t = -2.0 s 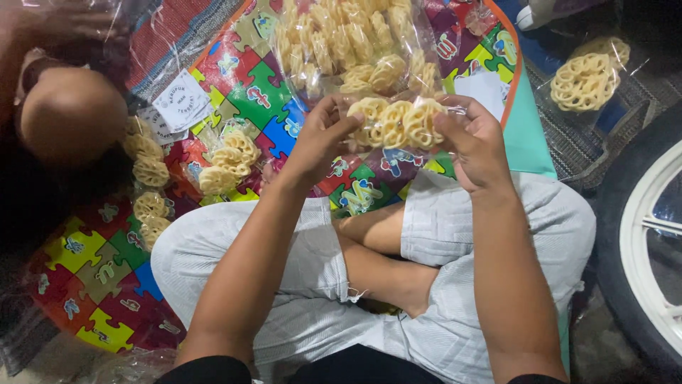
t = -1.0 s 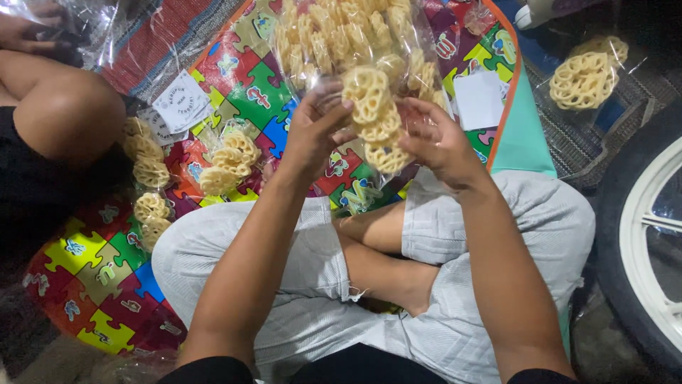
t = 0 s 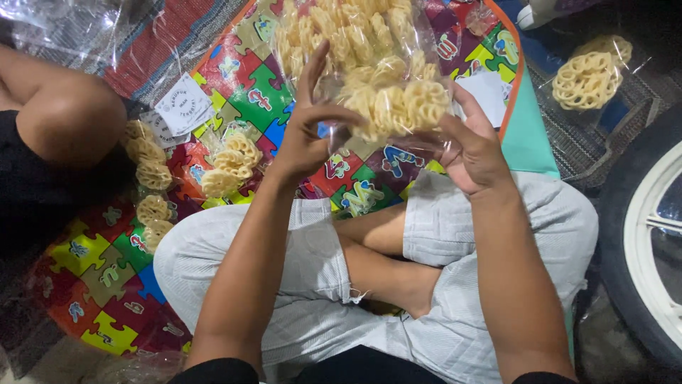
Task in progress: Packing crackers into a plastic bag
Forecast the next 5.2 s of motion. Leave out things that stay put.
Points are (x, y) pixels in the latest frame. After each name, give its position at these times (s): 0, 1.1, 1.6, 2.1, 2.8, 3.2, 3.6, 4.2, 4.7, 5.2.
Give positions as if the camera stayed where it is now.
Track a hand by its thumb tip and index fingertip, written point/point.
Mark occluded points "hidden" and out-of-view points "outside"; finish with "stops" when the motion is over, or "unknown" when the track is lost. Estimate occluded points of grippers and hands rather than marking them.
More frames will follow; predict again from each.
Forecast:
small clear packet of wheel crackers: (394, 109) (408, 108) (421, 108) (409, 106) (390, 123) (410, 125) (529, 102) (579, 124) (489, 245) (405, 179)
large clear plastic bag of cracker packets: (357, 48) (357, 48) (357, 48) (357, 48) (357, 48) (357, 48) (357, 48) (357, 48) (378, 100) (390, 88)
left hand: (349, 125)/(358, 114) (366, 126)/(358, 103) (382, 136)/(378, 135) (366, 120)/(352, 78) (369, 135)/(367, 74) (379, 136)/(377, 86) (395, 197)/(416, 144) (390, 169)/(392, 171) (391, 172)/(397, 178) (388, 150)/(394, 144)
right hand: (446, 115)/(444, 84) (442, 118)/(450, 81) (490, 96)/(459, 83) (468, 113)/(457, 79) (438, 133)/(467, 101) (429, 130)/(437, 105) (581, 110)/(528, 71) (605, 152)/(584, 94) (504, 263)/(482, 215) (417, 197)/(410, 171)

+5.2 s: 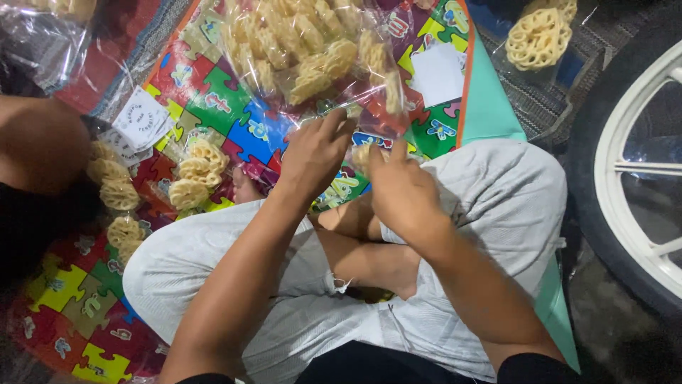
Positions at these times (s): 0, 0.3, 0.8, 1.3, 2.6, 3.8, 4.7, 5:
small clear packet of wheel crackers: (365, 158) (364, 128) (371, 79) (370, 54) (366, 71) (351, 91) stops
large clear plastic bag of cracker packets: (311, 55) (304, 56) (303, 60) (305, 55) (305, 64) (302, 60) (296, 52) (296, 52)
left hand: (346, 131)/(351, 124) (349, 136)/(357, 122) (367, 153)/(368, 151) (392, 195)/(393, 192) (373, 187)/(371, 167) (361, 180)/(346, 170) (373, 220)/(359, 176) (361, 206)/(355, 182)
right hand: (385, 176)/(375, 151) (370, 157)/(372, 126) (361, 99)/(352, 69) (366, 89)/(356, 72) (359, 113)/(332, 89) (363, 193)/(368, 189) outside outside

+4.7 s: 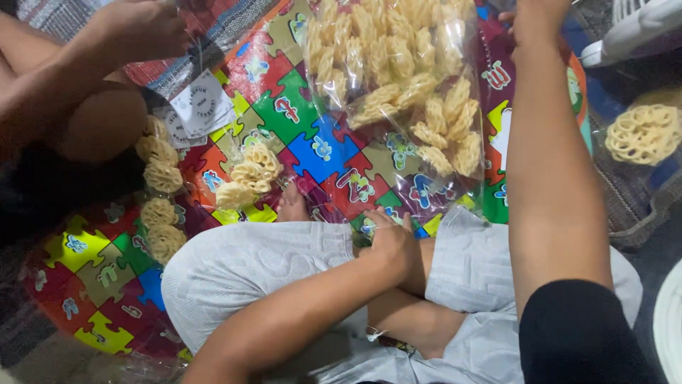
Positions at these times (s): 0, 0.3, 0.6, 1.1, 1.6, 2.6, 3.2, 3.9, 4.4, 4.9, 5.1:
small clear packet of wheel crackers: hidden (571, 27) (559, 89) (504, 184) (480, 205) (450, 175) (447, 175) (449, 178) (452, 174) (469, 159) (469, 183)
left hand: (414, 266)/(409, 214) (406, 248)/(403, 219) (423, 262)/(420, 246) (456, 229)/(416, 167) (423, 184)/(421, 178) (399, 161)/(410, 167) (402, 150)/(399, 115) (394, 135)/(394, 139) (423, 164)/(422, 138) (430, 185)/(430, 149) (407, 172)/(439, 161)
right hand: outside (579, 19)/(602, 15) (605, 125)/(635, 110) (559, 214)/(579, 194) (558, 198)/(554, 167) (572, 171)/(481, 152) (500, 184)/(508, 147) (532, 156)/(513, 148) (491, 172)/(497, 146) (530, 176)/(548, 130) (581, 175)/(509, 127)

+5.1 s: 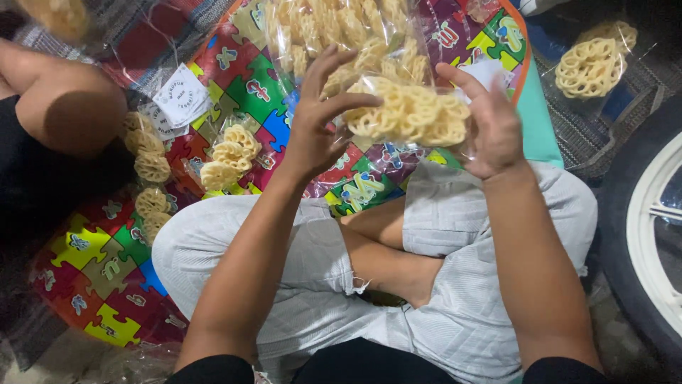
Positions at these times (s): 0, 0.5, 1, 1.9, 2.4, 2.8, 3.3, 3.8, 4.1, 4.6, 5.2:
small clear packet of wheel crackers: (409, 114) (402, 112) (397, 107) (418, 85) (401, 103) (382, 83) (383, 86) (387, 121) (498, 80) (447, 217) (369, 125)
large clear plastic bag of cracker packets: (347, 48) (347, 48) (347, 48) (347, 48) (347, 48) (347, 48) (347, 48) (347, 48) (347, 48) (350, 79) (346, 74)
left hand: (356, 115)/(375, 94) (367, 105)/(363, 79) (364, 102)/(355, 76) (390, 140)/(378, 108) (385, 121)/(387, 96) (372, 112)/(361, 75) (298, 64)/(335, 54) (353, 113)/(357, 74) (369, 117)/(364, 94) (383, 155)/(389, 145) (387, 151)/(396, 141)
right hand: (494, 83)/(440, 63) (437, 110)/(456, 53) (433, 102)/(433, 82) (432, 102)/(445, 68) (421, 111)/(423, 78) (407, 131)/(417, 85) (425, 116)/(428, 102) (435, 137)/(429, 91) (513, 127)/(540, 89) (468, 243)/(470, 214) (391, 178)/(396, 164)

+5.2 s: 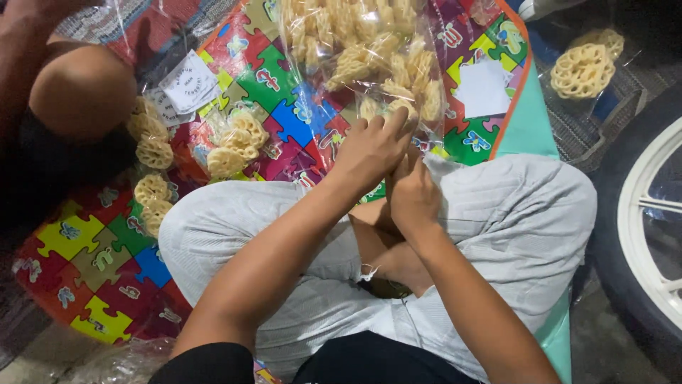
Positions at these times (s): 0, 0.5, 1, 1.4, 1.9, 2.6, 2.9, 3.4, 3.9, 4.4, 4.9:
small clear packet of wheel crackers: (378, 115) (370, 100) (370, 96) (370, 88) (375, 84) (378, 85) (383, 83) (384, 82) (374, 99) (375, 93) (383, 81)
large clear plastic bag of cracker packets: (362, 62) (360, 45) (362, 43) (362, 38) (366, 42) stops
left hand: (398, 139)/(407, 129) (405, 139)/(410, 131) (411, 182)/(408, 179) (380, 183)/(379, 170) (379, 189)/(388, 171) (377, 174)/(378, 164) (366, 182)/(374, 167) (380, 176)/(377, 167) (378, 174)/(362, 163) (379, 176)/(380, 160) (381, 165)/(357, 166)
right hand: (399, 167)/(404, 154) (383, 150)/(379, 122) (373, 126)/(355, 108) (371, 116)/(361, 101) (383, 116)/(368, 91) (379, 102)/(359, 88) (388, 104)/(366, 86) (405, 89)/(387, 79) (366, 128)/(355, 112) (369, 117)/(363, 100) (378, 99)/(368, 79)

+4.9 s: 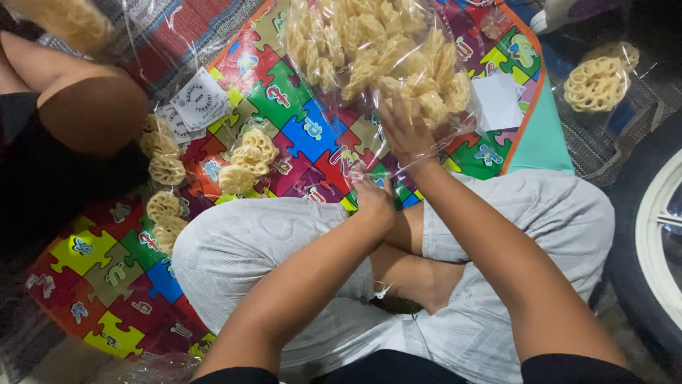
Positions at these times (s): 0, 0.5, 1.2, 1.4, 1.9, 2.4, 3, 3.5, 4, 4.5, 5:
small clear packet of wheel crackers: (394, 96) (399, 103) (391, 123) (391, 123) (391, 123) hidden hidden hidden hidden hidden hidden
small clear packet of wheel crackers: hidden hidden hidden hidden hidden (413, 125) (421, 114) (426, 127) (419, 135) (422, 134) (445, 97)
left hand: (391, 178)/(367, 178) (387, 189)/(387, 172) (393, 226)/(378, 198) (351, 232)/(363, 199) (358, 240)/(379, 208) (411, 141)/(386, 98) (393, 120)/(373, 78) (387, 107)/(382, 81) (378, 95)/(374, 98) (376, 97)/(376, 95) (387, 101)/(375, 114)
right hand: (389, 114)/(380, 94) (388, 134)/(371, 115) (449, 11)/(439, 12) outside outside (461, 166)/(468, 157) (442, 157)/(452, 128) (457, 151)/(475, 114) (481, 119)/(471, 119) (483, 116)/(481, 115) (503, 120)/(498, 126)

